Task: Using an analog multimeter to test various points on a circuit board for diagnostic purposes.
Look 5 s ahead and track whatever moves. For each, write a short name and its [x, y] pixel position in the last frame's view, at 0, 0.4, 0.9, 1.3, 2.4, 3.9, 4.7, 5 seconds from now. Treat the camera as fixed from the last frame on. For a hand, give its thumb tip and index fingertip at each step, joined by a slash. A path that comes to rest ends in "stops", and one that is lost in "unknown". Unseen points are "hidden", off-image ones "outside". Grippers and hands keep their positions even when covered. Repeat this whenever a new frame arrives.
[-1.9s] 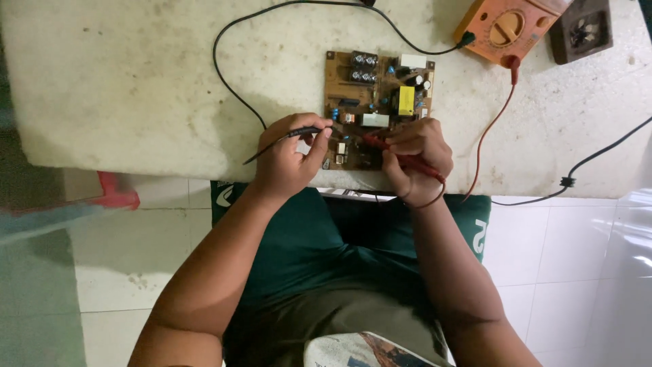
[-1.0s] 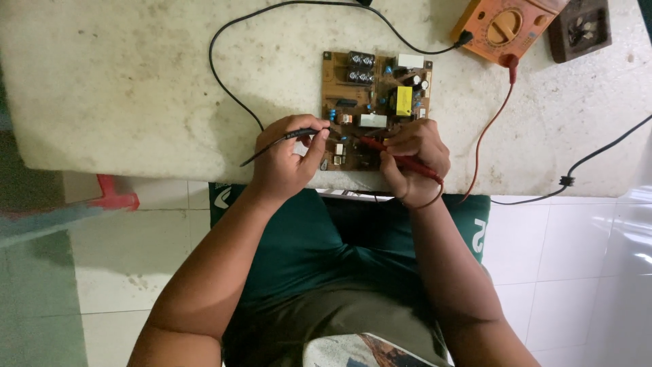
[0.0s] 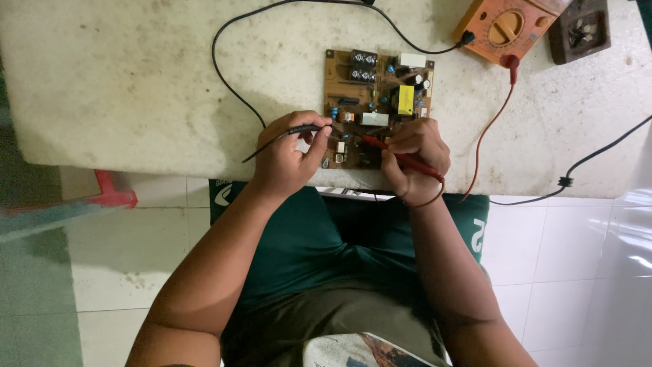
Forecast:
black multimeter probe: [309, 128] [309, 128] [309, 127] [309, 127] [309, 127] [314, 134] [323, 136] [324, 135]
red multimeter probe: [398, 155] [399, 154] [408, 159] [408, 153] [391, 177] [395, 173] stops
left hand: [328, 126]/[326, 126] [329, 126]/[325, 126] [328, 126]/[324, 125] [328, 125]/[324, 124] [329, 126]/[324, 124] [335, 128]/[332, 127] [342, 132]/[337, 127] [342, 134]/[338, 127]
right hand: [381, 148]/[390, 154] [382, 149]/[391, 154] [389, 155]/[399, 158] [387, 149]/[397, 149] [376, 170]/[381, 176] [380, 165]/[386, 172] stops

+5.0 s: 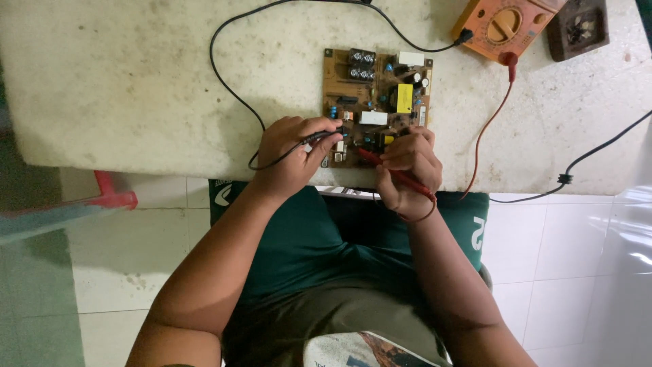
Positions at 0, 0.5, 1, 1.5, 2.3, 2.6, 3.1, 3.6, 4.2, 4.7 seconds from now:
red multimeter probe: [395, 171] [395, 172] [395, 171] [401, 170] [466, 162] [466, 162] [467, 162] [467, 161] [464, 163] [471, 169]
right hand: [379, 164]/[385, 169] [378, 164]/[386, 170] [379, 163]/[385, 170] [384, 164]/[390, 171] [447, 150]/[468, 160] [447, 153]/[466, 160] [449, 152]/[468, 158] [447, 151]/[468, 158] [437, 146]/[445, 147] [445, 150]/[452, 160]

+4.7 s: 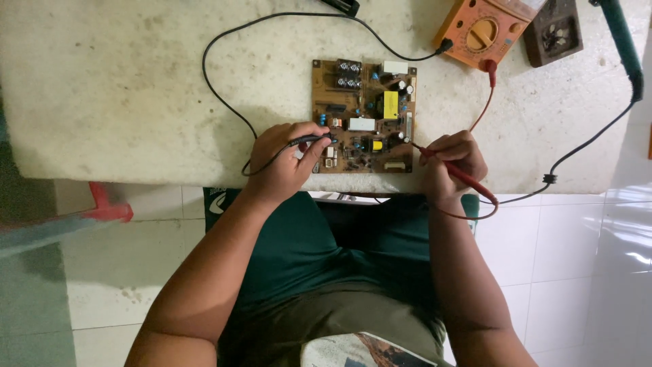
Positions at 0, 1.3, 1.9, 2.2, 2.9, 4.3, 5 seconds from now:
black multimeter probe: [310, 138] [310, 138] [310, 137] [301, 133] [328, 105] [332, 105] [333, 108]
red multimeter probe: [456, 171] [454, 171] [455, 171] [455, 170] [454, 171] [458, 169] [409, 136]
left hand: [328, 137]/[324, 132] [329, 136]/[323, 132] [326, 138]/[323, 132] [321, 130]/[319, 124] [345, 102]/[348, 94] stops
right hand: [431, 154]/[439, 163] [430, 156]/[438, 161] [431, 157]/[439, 160] [433, 154]/[440, 159] [431, 156]/[437, 158] [432, 154]/[440, 156] [385, 123]/[393, 127]

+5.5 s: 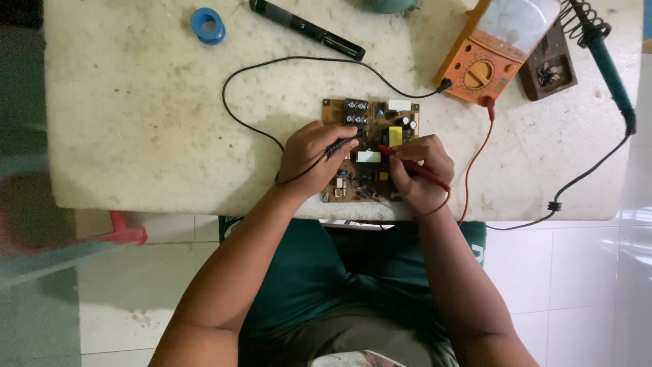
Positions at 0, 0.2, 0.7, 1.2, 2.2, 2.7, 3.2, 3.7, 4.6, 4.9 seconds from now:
red multimeter probe: [414, 166] [414, 167] [415, 167] [410, 165] [410, 167] [410, 167] [410, 167] [445, 152] [435, 120] [441, 114]
right hand: [390, 153]/[396, 157] [392, 153]/[399, 158] [394, 154]/[401, 156] [388, 154]/[394, 157] [387, 155]/[393, 157] [389, 153]/[395, 157] [388, 155]/[395, 156] [422, 138]/[432, 145] [423, 111]/[443, 112] [429, 106]/[449, 106]

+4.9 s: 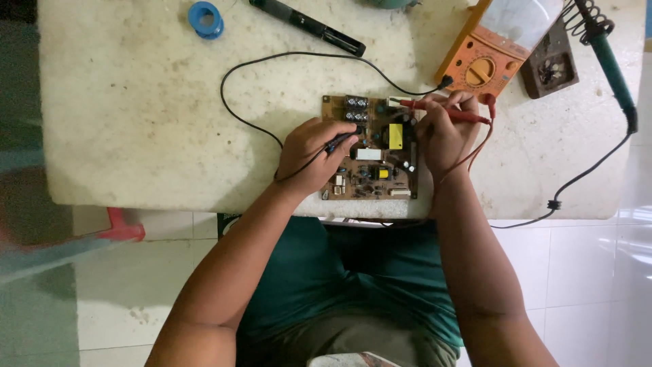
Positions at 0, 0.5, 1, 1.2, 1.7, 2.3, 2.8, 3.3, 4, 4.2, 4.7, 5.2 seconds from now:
red multimeter probe: [442, 111] [438, 117] [430, 118] [429, 118] [428, 119] [429, 118] [428, 119] [426, 121] [416, 126] [415, 126] [417, 124] [420, 123]
right hand: [430, 103]/[450, 104] [423, 108]/[440, 113] [411, 110]/[436, 107] [409, 109]/[432, 107] [409, 111]/[428, 110] [411, 109]/[427, 113] [409, 110]/[425, 112] [398, 119]/[412, 116] [394, 115]/[404, 118] [391, 116]/[402, 119] [396, 112]/[404, 116] [398, 112]/[406, 115]

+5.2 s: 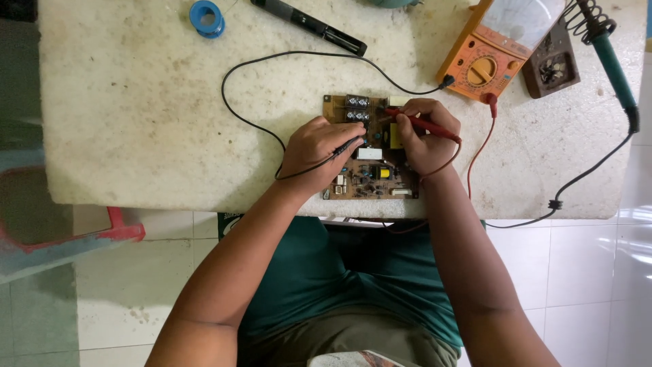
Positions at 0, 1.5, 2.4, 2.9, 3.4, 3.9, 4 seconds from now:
black multimeter probe: [347, 144] [318, 137] [324, 153] stops
red multimeter probe: [422, 123] [453, 135] [464, 147] [461, 148] [461, 147] [460, 144] [456, 143]
left hand: [361, 136]/[372, 124] [337, 132]/[336, 122] [339, 151]/[338, 142] stops
right hand: [400, 112]/[408, 115] [440, 114]/[449, 123] [444, 134]/[451, 139] [443, 135]/[450, 141] [440, 136]/[447, 142] [441, 133]/[447, 136] [433, 133]/[440, 134]

